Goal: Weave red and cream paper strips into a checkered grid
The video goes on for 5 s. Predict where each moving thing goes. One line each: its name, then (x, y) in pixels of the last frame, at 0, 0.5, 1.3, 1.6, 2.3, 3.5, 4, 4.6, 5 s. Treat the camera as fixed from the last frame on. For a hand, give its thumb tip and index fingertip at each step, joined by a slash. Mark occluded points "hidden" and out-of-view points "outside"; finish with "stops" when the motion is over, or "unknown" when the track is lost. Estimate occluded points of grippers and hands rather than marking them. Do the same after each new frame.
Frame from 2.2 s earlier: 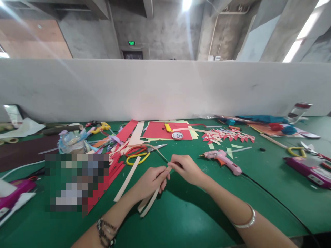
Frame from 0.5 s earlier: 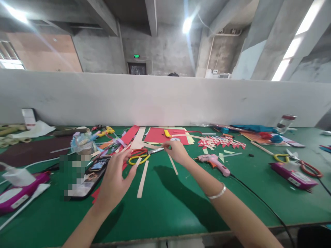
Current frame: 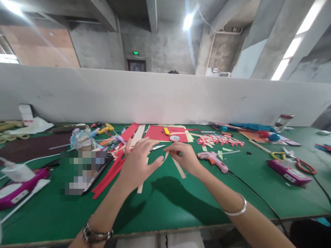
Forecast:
folded cream paper strip: (169, 151) (156, 154) (155, 182) (155, 177) (161, 177) (161, 172) (161, 173) (161, 170) (160, 166)
left hand: (160, 156)/(158, 146) (155, 150)/(162, 156) (168, 164)/(168, 172) (169, 170)/(168, 174) (164, 178)/(160, 189) (156, 171)/(159, 176) (157, 174)/(160, 176) (151, 169)/(151, 175) (142, 168)/(142, 173)
right hand: (169, 151)/(163, 153) (167, 154)/(161, 152) (169, 155)/(163, 152) (167, 161)/(165, 159) (163, 177)/(165, 178) (166, 174)/(166, 180) (167, 174)/(167, 181) (173, 173)/(175, 178) (181, 164)/(182, 168)

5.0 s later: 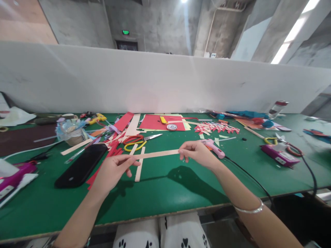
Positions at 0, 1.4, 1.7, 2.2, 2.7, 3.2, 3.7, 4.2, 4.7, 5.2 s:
folded cream paper strip: (157, 154) (164, 177) (149, 179) (146, 167) (145, 166) (146, 161) stops
folded red paper strip: hidden hidden hidden hidden hidden hidden hidden (114, 147) (119, 146) (148, 145)
left hand: (137, 158)/(138, 163) (131, 177)/(134, 181) (141, 185)/(145, 176) (145, 200)/(147, 182) (145, 208)/(147, 182) (148, 194)/(149, 180) (118, 148)/(112, 146) (117, 148)/(113, 152) (126, 138)/(120, 140) (151, 134)/(149, 133)
right hand: (178, 152)/(180, 156) (175, 154)/(181, 159) (157, 154)/(158, 157) (147, 150)/(148, 150) (145, 149)/(147, 149) (149, 145)/(146, 143) (147, 144)/(147, 141) (150, 146)/(149, 144) (153, 149)/(152, 148) (145, 155)/(145, 145)

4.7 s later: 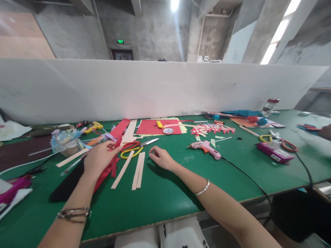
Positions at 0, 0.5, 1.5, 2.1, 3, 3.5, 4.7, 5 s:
folded cream paper strip: (141, 170) (142, 170) (158, 145) (149, 148) (152, 146) (155, 145) (172, 134) (170, 132)
folded red paper strip: (115, 155) (143, 153) (152, 161) (147, 164) (154, 157) (141, 156) (152, 137) (153, 138)
left hand: (121, 146)/(116, 149) (145, 141)/(144, 140) (146, 151)/(150, 146) (143, 149)/(143, 151) (144, 146)/(142, 147) stops
right hand: (150, 155)/(149, 155) (142, 162)/(142, 152) (159, 141)/(159, 145) (154, 151)/(154, 153) (155, 152)/(154, 153) (156, 149)/(156, 150) (172, 132)/(169, 134) (170, 134)/(168, 136)

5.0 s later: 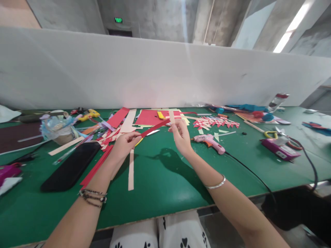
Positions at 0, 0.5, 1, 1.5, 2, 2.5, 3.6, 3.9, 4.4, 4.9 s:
folded cream paper strip: (173, 123) (174, 123) (168, 126) (154, 137) (153, 138) (147, 142) (153, 139) (156, 146) (161, 148) (163, 154)
folded red paper strip: (154, 128) (154, 128) (153, 130) (153, 130) (145, 149) (143, 159) (141, 158) (139, 156) (145, 145) (147, 143)
left hand: (143, 137)/(143, 139) (142, 137)/(142, 138) (144, 137)/(143, 139) (147, 139)/(148, 137) (148, 139)/(150, 133) (149, 143)/(151, 130) (152, 141)/(152, 133) (151, 140)/(154, 139) (148, 139)/(150, 142) (150, 139)/(150, 140)
right hand: (173, 125)/(170, 127) (175, 125)/(172, 128) (170, 129)/(167, 131) (157, 141)/(153, 142) (160, 142)/(151, 135) (160, 146)/(152, 142) (154, 141)/(158, 143) (153, 142)/(155, 141) (153, 139)/(153, 145) (151, 141)/(151, 144)

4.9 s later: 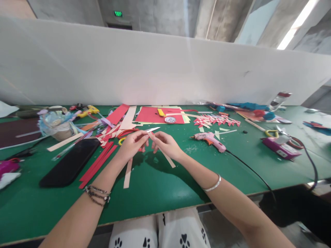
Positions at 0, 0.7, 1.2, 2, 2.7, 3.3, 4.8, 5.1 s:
folded cream paper strip: (163, 152) (157, 133) (154, 136) (157, 138) (154, 131) (145, 125) (146, 133) (145, 133)
folded cream paper strip: (119, 168) (119, 168) (119, 168) (119, 168) (119, 168) (127, 152) (144, 148) (145, 142)
folded red paper strip: (147, 140) (148, 134) (151, 133) (152, 124) (133, 117) (124, 121) (129, 123) (127, 127)
left hand: (150, 136)/(151, 137) (148, 133)/(145, 135) (152, 135)/(152, 145) (154, 136)/(154, 135) (138, 130)/(137, 131) (128, 127)/(127, 128) (129, 127)/(127, 121) (128, 127)/(127, 123)
right hand: (152, 138)/(151, 141) (159, 134)/(156, 135) (155, 140)/(154, 142) (154, 138)/(156, 135) (143, 148)/(143, 145) (128, 153)/(128, 148) (152, 146)/(145, 143) (157, 150)/(148, 140)

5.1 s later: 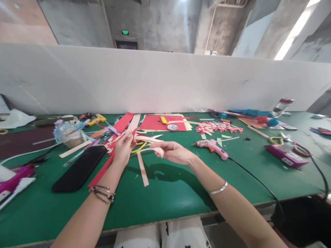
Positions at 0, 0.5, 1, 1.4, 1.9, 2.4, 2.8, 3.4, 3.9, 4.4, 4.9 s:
folded cream paper strip: (149, 140) (148, 138) (154, 147) (158, 155) (157, 153) (162, 161) (162, 165) (162, 168) (162, 167) (162, 167) (162, 163)
folded cream paper strip: (152, 149) (157, 152) (168, 150) (173, 148) (174, 147) (174, 144) (176, 144) (179, 142) (179, 141) (179, 141) (177, 134)
folded red paper strip: (133, 134) (136, 137) (141, 131) (145, 137) (149, 128) (157, 137) (161, 136) stops
left hand: (134, 135)/(133, 131) (134, 138)/(133, 138) (141, 137)/(140, 139) (145, 138)/(144, 142) (143, 138)/(144, 134) (151, 143)/(150, 146) (152, 145)/(151, 149) stops
right hand: (161, 156)/(152, 147) (165, 137)/(161, 140) (165, 137)/(163, 139) (167, 135)/(167, 140) (169, 133)/(166, 139) (173, 132)/(168, 135) (174, 132)/(170, 136) (177, 129)/(175, 136) (177, 128)/(175, 136) (177, 129)/(175, 136) (175, 129)/(172, 136)

